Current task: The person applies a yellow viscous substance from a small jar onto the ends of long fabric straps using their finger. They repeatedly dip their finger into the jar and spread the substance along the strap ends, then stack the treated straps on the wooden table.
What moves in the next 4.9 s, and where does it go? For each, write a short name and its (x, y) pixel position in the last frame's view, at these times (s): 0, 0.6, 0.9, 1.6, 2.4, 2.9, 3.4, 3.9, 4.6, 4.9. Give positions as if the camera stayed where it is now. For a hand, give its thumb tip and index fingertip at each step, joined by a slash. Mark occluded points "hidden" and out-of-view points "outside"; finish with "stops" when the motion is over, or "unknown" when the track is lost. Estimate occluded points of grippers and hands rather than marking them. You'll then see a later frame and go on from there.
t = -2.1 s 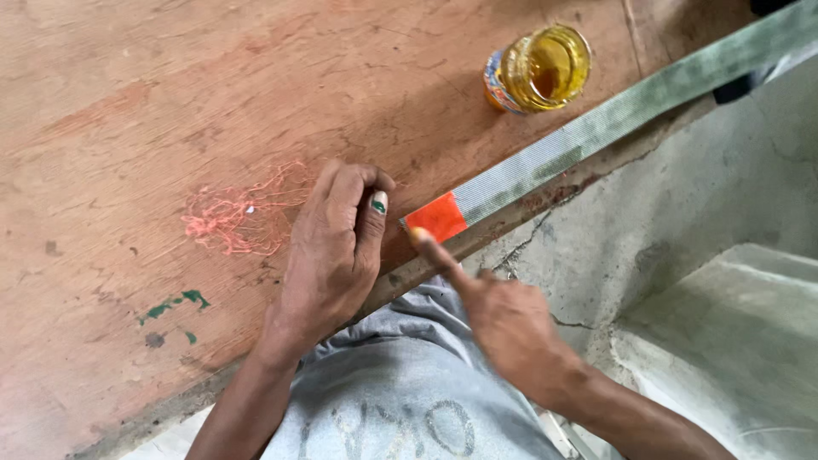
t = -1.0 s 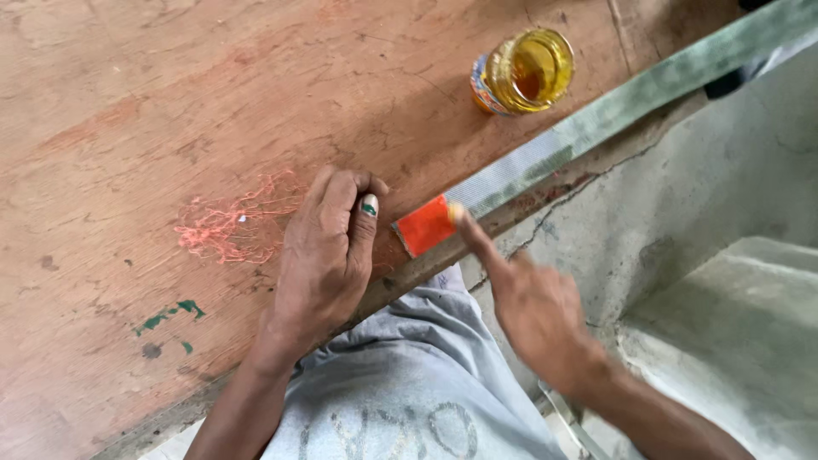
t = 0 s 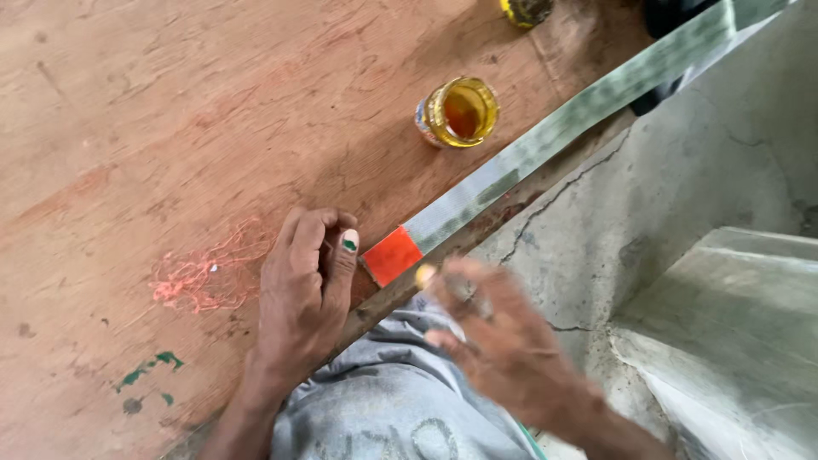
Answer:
long grey-green strap with orange ends: (562, 128) (562, 128) (562, 128) (562, 128) (570, 131) (560, 117) (551, 125) stops
left hand: (348, 236)/(345, 224) (352, 222)/(345, 208) (354, 218)/(346, 208) (356, 222)/(347, 208) (391, 261)/(389, 250) (370, 285)/(350, 254) (362, 273)/(336, 239) (356, 267)/(332, 237) stops
right hand: (418, 338)/(412, 274) (479, 189)/(466, 124) (498, 183)/(474, 111) (512, 259)/(522, 161) (496, 259)/(523, 166) (502, 246)/(523, 149) (457, 274)/(474, 180) (476, 269)/(462, 207) (469, 268)/(454, 206) (496, 260)/(467, 198)

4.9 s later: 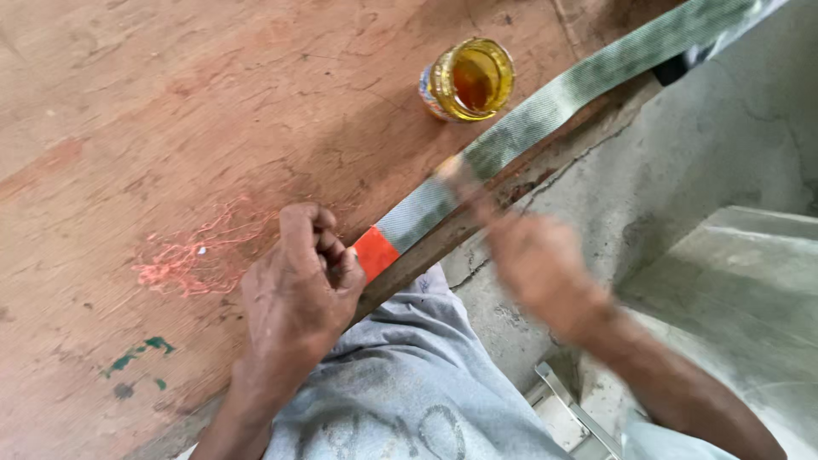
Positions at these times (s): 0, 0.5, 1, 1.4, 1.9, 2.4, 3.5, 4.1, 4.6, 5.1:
long grey-green strap with orange ends: (556, 102) (554, 102) (516, 145) (552, 108) (559, 108) (544, 109) (542, 112) (551, 109) (561, 105) (570, 141)
left hand: (350, 254)/(324, 223) (350, 254)/(320, 224) (334, 262)/(319, 230) (340, 262)/(320, 233) (346, 266)/(317, 233) (350, 262)/(321, 232) (346, 260)/(318, 235) (328, 258)/(327, 231) (371, 262)/(353, 228) (333, 326)/(318, 300)
right hand: (498, 244)/(468, 179) (461, 271)/(459, 214) (493, 163)/(469, 101) (518, 176)/(512, 135) (480, 255)/(486, 145) (414, 329)/(386, 240) (473, 288)/(418, 224) (484, 281)/(433, 219) (523, 226)/(493, 148) (508, 335)/(488, 257)

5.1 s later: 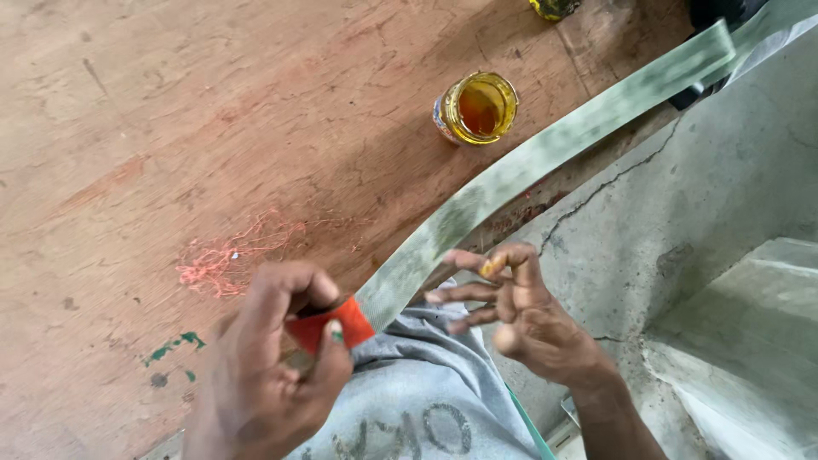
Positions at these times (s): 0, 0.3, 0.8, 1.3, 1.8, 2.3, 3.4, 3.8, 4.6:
long grey-green strap with orange ends: (543, 153) (491, 179) (448, 197) (475, 216) (365, 109) (357, 136) outside outside outside
left hand: (338, 318)/(325, 292) (231, 421)/(244, 391) (78, 330)/(39, 301) (249, 359)/(202, 272) (70, 366)/outside (378, 225)/(315, 115) outside outside outside
right hand: (499, 335)/(486, 265) (567, 271)/(513, 201) (553, 274)/(495, 182) (644, 305)/(615, 152) (497, 303)/(440, 262) (523, 270)/(487, 213) outside unknown

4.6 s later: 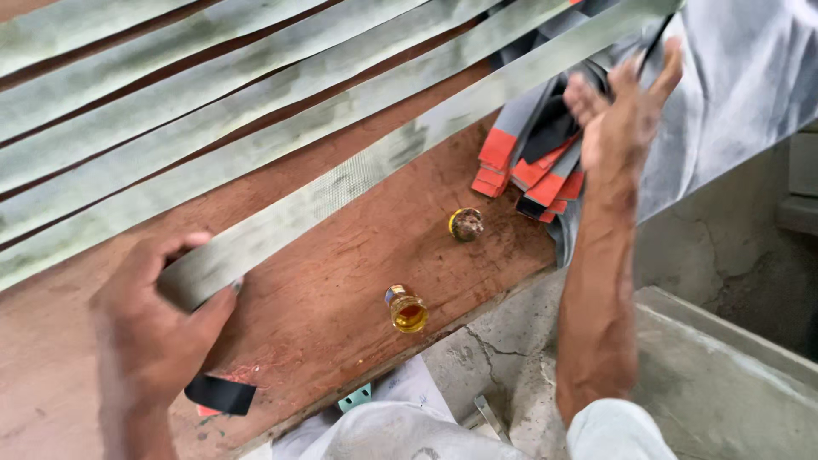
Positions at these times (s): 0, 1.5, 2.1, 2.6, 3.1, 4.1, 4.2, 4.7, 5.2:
long grey-green strap with orange ends: (409, 141) (244, 265) (229, 222) (229, 199) (311, 143) (267, 194) (274, 199) (314, 171) (314, 171)
left hand: (229, 282)/(197, 241) outside outside outside outside outside outside outside (43, 352)/(16, 339)
right hand: (628, 72)/(674, 51) (330, 173)/(335, 139) (338, 158)/(325, 126) (320, 154)/(312, 118) (327, 146)/(314, 92) (351, 141)/(347, 89) (360, 148)/(358, 101) (374, 165)/(384, 133) (407, 200)/(437, 166)

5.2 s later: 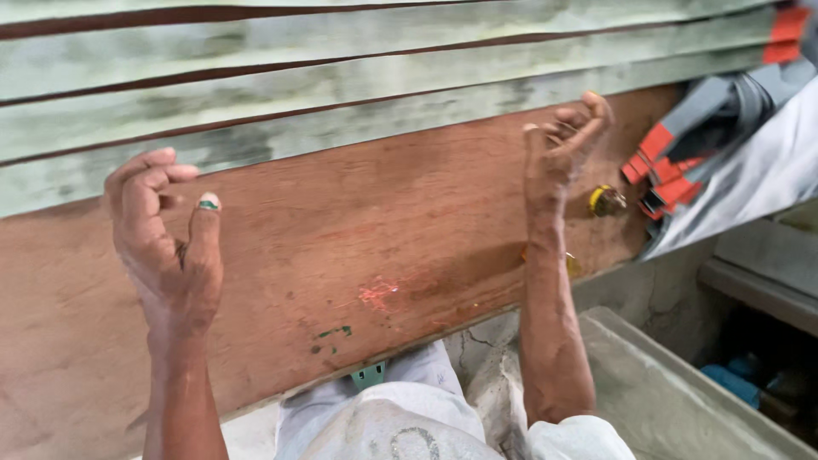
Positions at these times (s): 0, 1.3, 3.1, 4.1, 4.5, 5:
bundle of grey and black straps with orange ends: (716, 121) (716, 121) (741, 43) (730, 55) (754, 108) (787, 90)
left hand: (207, 205)/(190, 180) (649, 147)/(658, 111) (749, 96)/(729, 69) (729, 114)/(755, 67) (732, 136)/(760, 107) (719, 152)/(743, 118)
right hand: (536, 128)/(589, 94) (713, 135)/(764, 123) outside (759, 9)/outside (765, 96)/(811, 92) (759, 28)/(773, 12)

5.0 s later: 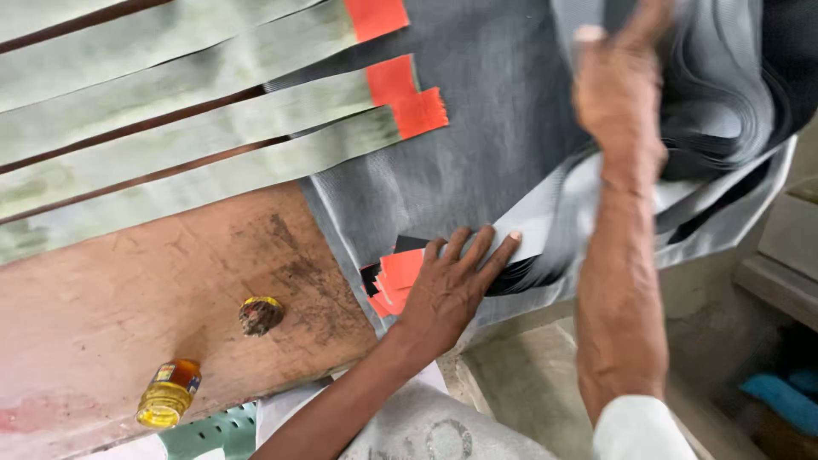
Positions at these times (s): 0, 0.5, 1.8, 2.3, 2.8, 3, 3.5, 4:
bundle of grey and black straps with orange ends: (677, 160) (561, 159) (448, 243) (608, 166) (632, 131) (639, 149) (603, 184) (558, 246)
left hand: (472, 286)/(514, 235) (387, 278)/(381, 233) (306, 383)/(320, 371) (365, 355)/(377, 327) (437, 287)/(448, 271) (428, 285)/(439, 267) (434, 292)/(435, 266) (466, 382)/(451, 302)
right hand: (575, 36)/outside (486, 190)/(515, 138) (405, 355)/(418, 314) unknown

